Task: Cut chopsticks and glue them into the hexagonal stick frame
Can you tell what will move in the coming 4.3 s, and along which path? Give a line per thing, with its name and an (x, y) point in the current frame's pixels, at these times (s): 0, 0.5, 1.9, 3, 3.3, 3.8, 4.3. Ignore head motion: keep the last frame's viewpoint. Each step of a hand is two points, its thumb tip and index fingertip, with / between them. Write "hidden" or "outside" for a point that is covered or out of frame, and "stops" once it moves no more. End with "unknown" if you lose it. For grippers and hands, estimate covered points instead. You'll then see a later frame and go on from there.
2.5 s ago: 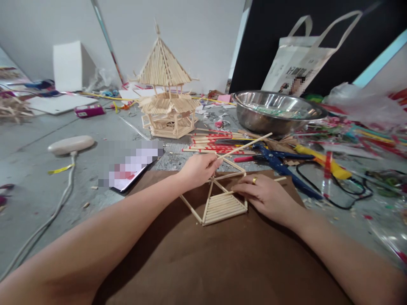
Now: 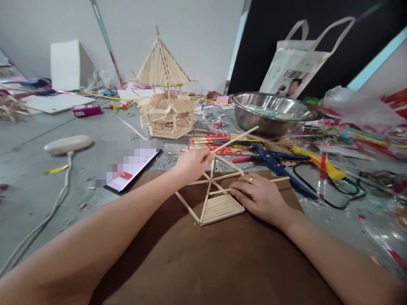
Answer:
blue pipe cutter: (277, 164) (277, 164) (280, 167) (304, 132) (314, 130) (313, 138) (275, 142)
wooden chopstick: (228, 144) (199, 148) (204, 148) stops
wooden chopstick: (248, 186) (258, 180) (239, 159) (228, 132) (227, 129) (239, 122) (232, 120)
small wooden offcut: hidden hidden hidden hidden (277, 197) (265, 190) (264, 211)
left hand: (214, 155)/(206, 164) (200, 149)/(197, 144) (219, 166)/(213, 171) (211, 147)/(208, 160) (210, 145)/(214, 152) (215, 145)/(218, 154) (221, 145)/(220, 156)
right hand: (234, 191)/(230, 189) (243, 182)/(238, 180) (264, 165)/(268, 151) (304, 149)/(303, 143) (297, 152)/(301, 146) (295, 150)/(296, 148) (274, 160)/(267, 158)

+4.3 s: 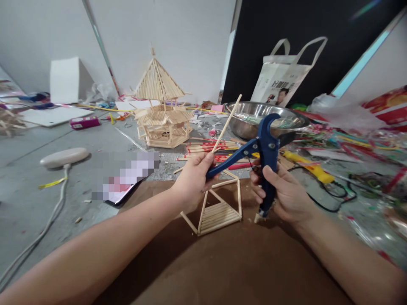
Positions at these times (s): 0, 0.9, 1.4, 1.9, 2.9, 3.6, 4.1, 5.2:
blue pipe cutter: (264, 151) (235, 132) (233, 130) (223, 127) (276, 153) (282, 165) (269, 157) (242, 177)
wooden chopstick: (223, 131) (201, 128) (199, 126) (193, 123) (240, 135) (255, 152) (230, 124) (277, 144)
small wooden offcut: (258, 218) (256, 191) (258, 190) hidden hidden hidden hidden hidden
left hand: (214, 154)/(214, 165) (198, 145)/(199, 152) (197, 145)/(199, 151) (191, 143)/(192, 148) (223, 161)/(222, 171) (236, 175)/(233, 187) (210, 153)/(210, 163) (229, 175)/(238, 174)
right hand: (265, 168)/(258, 166) (249, 181)/(247, 173) (244, 180)/(244, 176) (290, 155)/(290, 156) (262, 190)/(249, 169) (278, 189)/(254, 176) (264, 177)/(263, 158) (250, 192)/(244, 167)

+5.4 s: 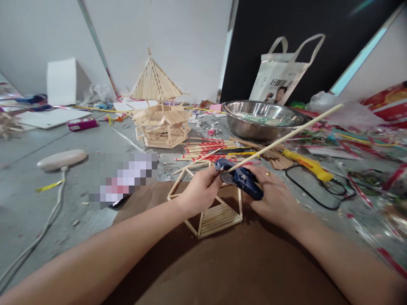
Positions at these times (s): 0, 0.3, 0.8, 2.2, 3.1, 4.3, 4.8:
blue pipe cutter: (240, 177) (240, 177) (240, 178) (240, 178) (240, 179) (250, 76) (271, 19)
wooden chopstick: (276, 142) (277, 142) (278, 144) (272, 149) (274, 143) (329, 18) outside
left hand: (226, 175)/(236, 173) (226, 175)/(234, 177) (225, 174)/(230, 178) (230, 176)/(238, 178) (229, 176)/(234, 174) (250, 167)/(256, 180) unknown
right hand: (249, 192)/(243, 167) (248, 192)/(243, 168) (247, 191)/(243, 170) (246, 191)/(242, 171) (245, 192)/(242, 175) (244, 109)/(248, 92) (256, 58)/(266, 30)

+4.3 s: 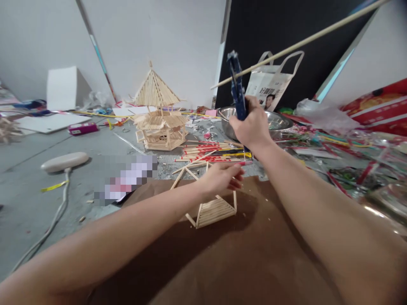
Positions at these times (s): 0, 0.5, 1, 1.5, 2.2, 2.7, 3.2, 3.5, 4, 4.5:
blue pipe cutter: (238, 87) (252, 45) (245, 68) (227, 142) (217, 159) stops
wooden chopstick: (293, 47) (241, 10) (259, 40) (266, 111) (237, 133) (236, 133) (237, 135) (226, 129) (234, 134) (239, 136)
right hand: (234, 115)/(237, 100) (241, 73)/(249, 53) (243, 100)/(251, 79) (230, 156)/(232, 136) (222, 171)/(220, 153) (224, 172)/(219, 154) (225, 173)/(217, 152) (227, 173)/(219, 150) (227, 172)/(220, 153) (225, 172)/(220, 153)

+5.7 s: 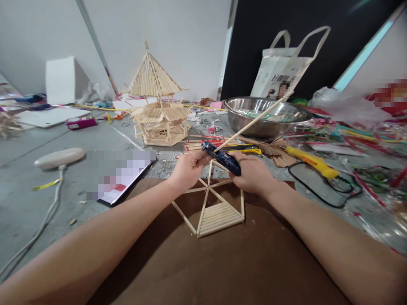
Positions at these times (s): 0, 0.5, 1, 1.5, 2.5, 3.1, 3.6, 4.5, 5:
wooden chopstick: (246, 127) (242, 128) (245, 128) (254, 133) (242, 122) (245, 128) (245, 126) (248, 129) (252, 131)
left hand: (211, 157)/(216, 157) (210, 157)/(213, 156) (212, 157)/(217, 157) (211, 160)/(216, 158) (214, 156)/(211, 169) (214, 159)/(211, 170) (215, 160)/(209, 171) (214, 161)/(215, 169) (212, 161)/(218, 163)
right hand: (232, 172)/(227, 157) (230, 172)/(225, 153) (231, 172)/(223, 148) (235, 174)/(223, 147) (235, 173)/(223, 145) (234, 172)/(222, 151) stops

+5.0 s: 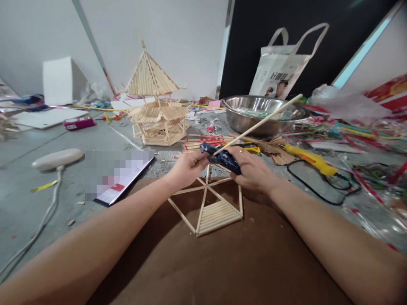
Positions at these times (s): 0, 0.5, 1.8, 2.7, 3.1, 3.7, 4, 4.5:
blue pipe cutter: (223, 158) (223, 159) (223, 159) (219, 157) (219, 158) (223, 158) (223, 157) (240, 145)
wooden chopstick: (250, 130) (250, 130) (246, 128) (232, 125) (231, 126) (235, 135) (242, 127) (234, 137)
left hand: (210, 160)/(216, 162) (211, 160)/(218, 161) (212, 159)/(219, 158) (209, 155)/(208, 159) (209, 156)/(208, 161) (212, 158)/(216, 158) (214, 160)/(214, 166) (217, 159)/(218, 167)
right hand: (233, 171)/(222, 150) (233, 171)/(222, 150) (232, 171)/(224, 154) (229, 170)/(226, 160) (229, 170)/(227, 163) (233, 173)/(219, 150) (234, 171)/(221, 147) (237, 155)/(250, 135)

